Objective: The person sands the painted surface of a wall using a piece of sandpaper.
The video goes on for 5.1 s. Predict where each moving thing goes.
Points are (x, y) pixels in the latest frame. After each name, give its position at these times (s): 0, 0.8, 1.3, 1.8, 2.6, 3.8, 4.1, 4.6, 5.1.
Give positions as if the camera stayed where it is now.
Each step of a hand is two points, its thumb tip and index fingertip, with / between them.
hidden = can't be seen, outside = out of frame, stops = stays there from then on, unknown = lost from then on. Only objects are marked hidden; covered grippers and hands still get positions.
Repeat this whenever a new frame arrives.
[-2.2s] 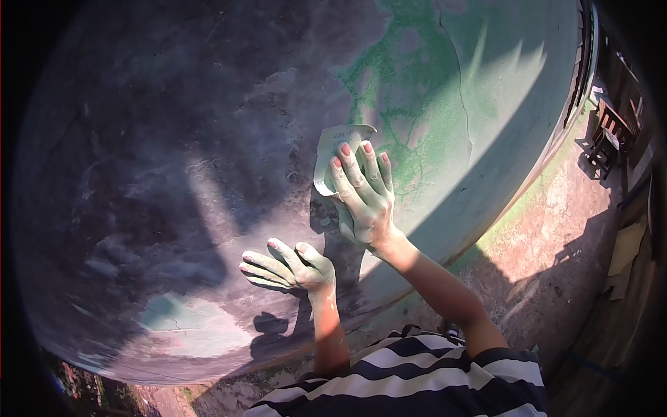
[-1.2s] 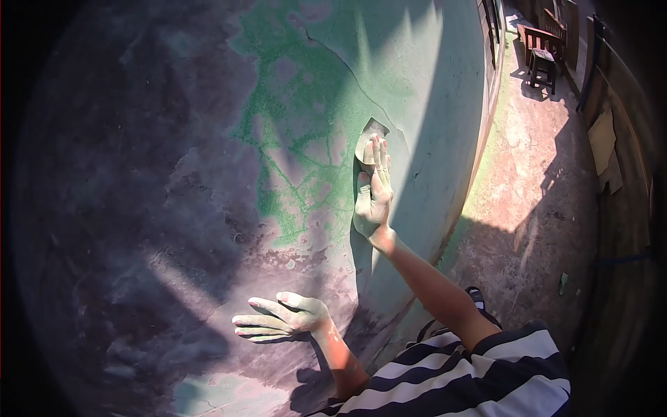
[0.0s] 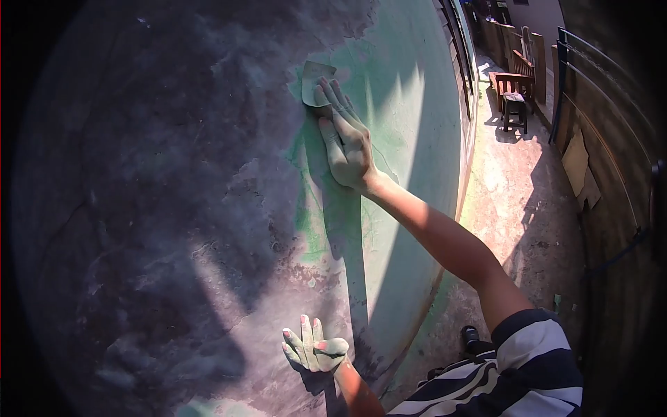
piece of sandpaper: (318, 84) (290, 119) (336, 82) (380, 26) (378, 58) (355, 32) (375, 19) (388, 13) (380, 23)
left hand: (315, 341)/(313, 320) (302, 259)/(304, 248) outside outside outside/(311, 3) outside outside outside outside
right hand: (324, 122)/(319, 88) (321, 143)/(300, 124) (358, 104)/(347, 81) (385, 47)/(383, 26) (391, 78)/(382, 59) (350, 57)/(350, 30) (377, 31)/(371, 18) (374, 27)/(374, 10) (378, 38)/(376, 22)

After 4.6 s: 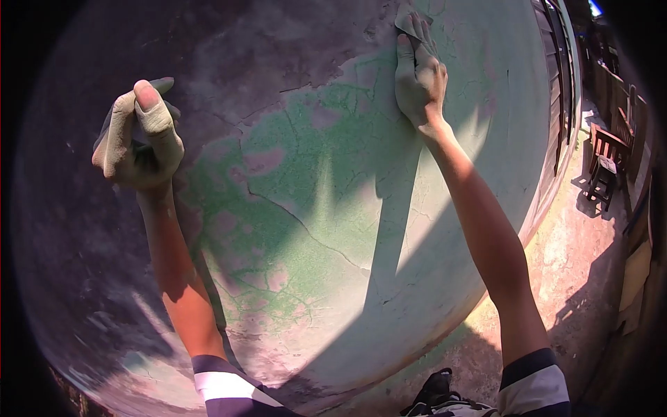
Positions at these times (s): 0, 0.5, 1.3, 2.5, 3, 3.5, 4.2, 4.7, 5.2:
piece of sandpaper: (413, 23) (390, 44) (351, 35) (232, 137) (221, 176) (194, 217) (170, 213) (179, 240) (182, 229)
left hand: (149, 74)/(163, 85) (156, 78)/(166, 78) (135, 87)/(159, 81) (133, 106)/(156, 98) (125, 182)/(104, 142) (100, 216)/(84, 187) (117, 243)/(95, 219) (111, 256)/(92, 234) (112, 251)/(96, 231)
right hand: (386, 49)/(389, 18) (380, 72)/(386, 41) (339, 75)/(340, 49) (237, 185)/(212, 149) (231, 223)/(208, 188) (210, 258)/(183, 230) (185, 239)/(167, 205) (193, 266)/(178, 232) (192, 254)/(183, 219)

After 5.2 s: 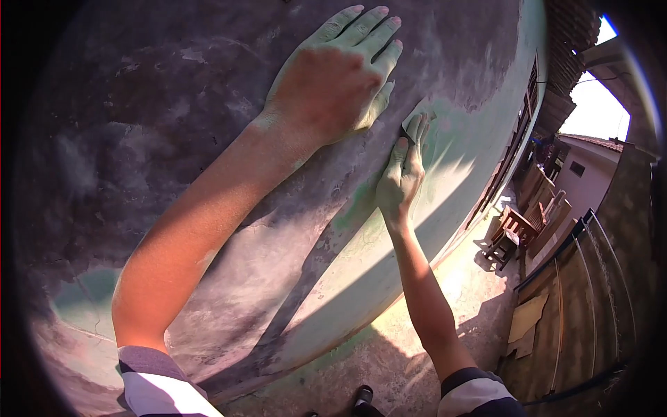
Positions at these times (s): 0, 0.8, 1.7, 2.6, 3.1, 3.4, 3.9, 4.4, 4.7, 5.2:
piece of sandpaper: (417, 123) (358, 208) (343, 235) (322, 256) (327, 263) (362, 204) (342, 223) (347, 230) (416, 148) (417, 149)
left hand: (383, 77)/(387, 44) (373, 76)/(382, 46) (376, 76)/(386, 32) (374, 68)/(384, 52) (367, 78)/(365, 72) (377, 70)/(384, 38) (390, 81)/(399, 46) (387, 82)/(396, 55) (392, 80)/(411, 51) (393, 80)/(415, 51)
right hand: (401, 143)/(414, 117) (343, 234)/(352, 204) (333, 257)/(340, 229) (309, 277)/(318, 248) (314, 281)/(323, 254) (341, 229)/(359, 201) (324, 249)/(338, 218) (331, 254)/(344, 223) (388, 175)/(415, 147) (391, 175)/(416, 147)

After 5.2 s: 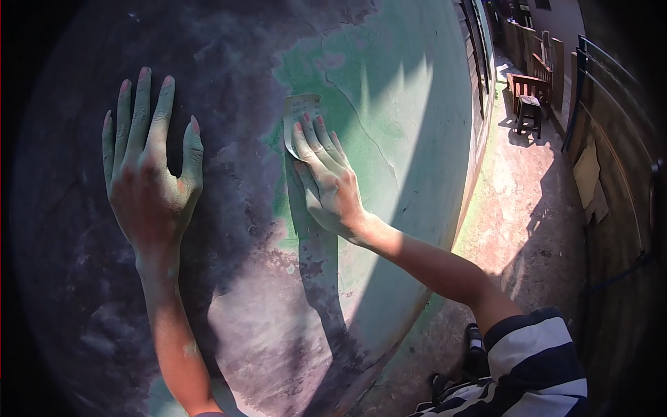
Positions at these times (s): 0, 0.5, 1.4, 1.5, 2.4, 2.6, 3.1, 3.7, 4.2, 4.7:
piece of sandpaper: (302, 122) (299, 117) (321, 102) (311, 140) (365, 140) (329, 99) (309, 83) (343, 98) (343, 111) (378, 110)
left hand: (181, 121)/(169, 77) (181, 120)/(168, 74) (240, 138)/(222, 79) (297, 160)/(294, 101) (364, 159)/(367, 128) (336, 123)/(327, 89) (334, 98)/(314, 75) (361, 107)/(342, 90) (359, 112)/(338, 105) (386, 108)/(369, 106)
right hand: (300, 166)/(295, 123) (298, 166)/(290, 121) (329, 137)/(321, 100) (338, 175)/(311, 144) (385, 58)/(376, 35) (376, 59)/(367, 36) (395, 93)/(385, 74) (415, 104)/(399, 96) (433, 78)/(419, 79) (437, 63)/(426, 64)

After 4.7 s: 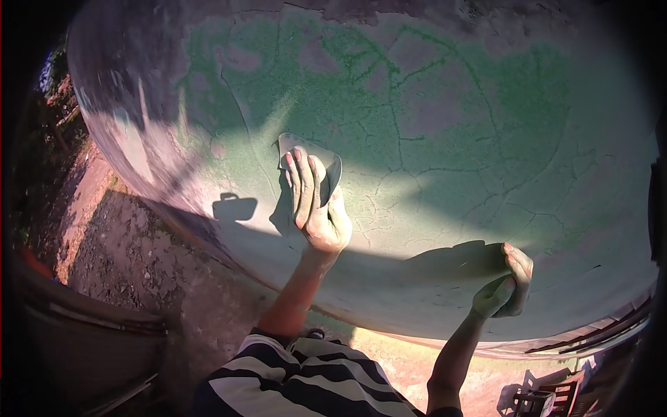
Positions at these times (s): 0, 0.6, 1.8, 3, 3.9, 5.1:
piece of sandpaper: (311, 167) (287, 96) (394, 156) (561, 189) (600, 262) (614, 280)
left hand: (328, 180)/(315, 151) (318, 113)/(311, 76) (404, 180)/(400, 144) (540, 205)/(574, 181) (593, 265)/(608, 250) (610, 276)/(624, 273)
right hand: (514, 278)/(508, 253) (562, 136)/(568, 107) (574, 143)/(566, 114) unknown

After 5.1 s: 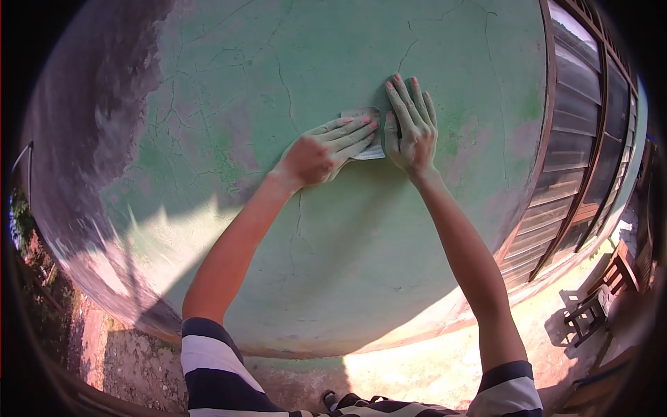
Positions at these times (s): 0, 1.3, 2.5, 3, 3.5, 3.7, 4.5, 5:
piece of sandpaper: (362, 134) (394, 100) (465, 140) (475, 136) (397, 166) (482, 131) (463, 130) (475, 124)
left hand: (348, 138)/(365, 116) (352, 90)/(355, 62) (409, 105)/(426, 97) (413, 116)/(418, 115) (417, 128)/(411, 123) (417, 127)/(416, 122) (433, 209)/(430, 204) (450, 115)/(436, 114)
right hand: (397, 114)/(390, 84) (414, 120)/(397, 96) (457, 163)/(466, 142) (454, 155)/(468, 139) (408, 173)/(413, 151) (459, 156)/(470, 140) (451, 154)/(463, 133) (461, 153)/(470, 129)

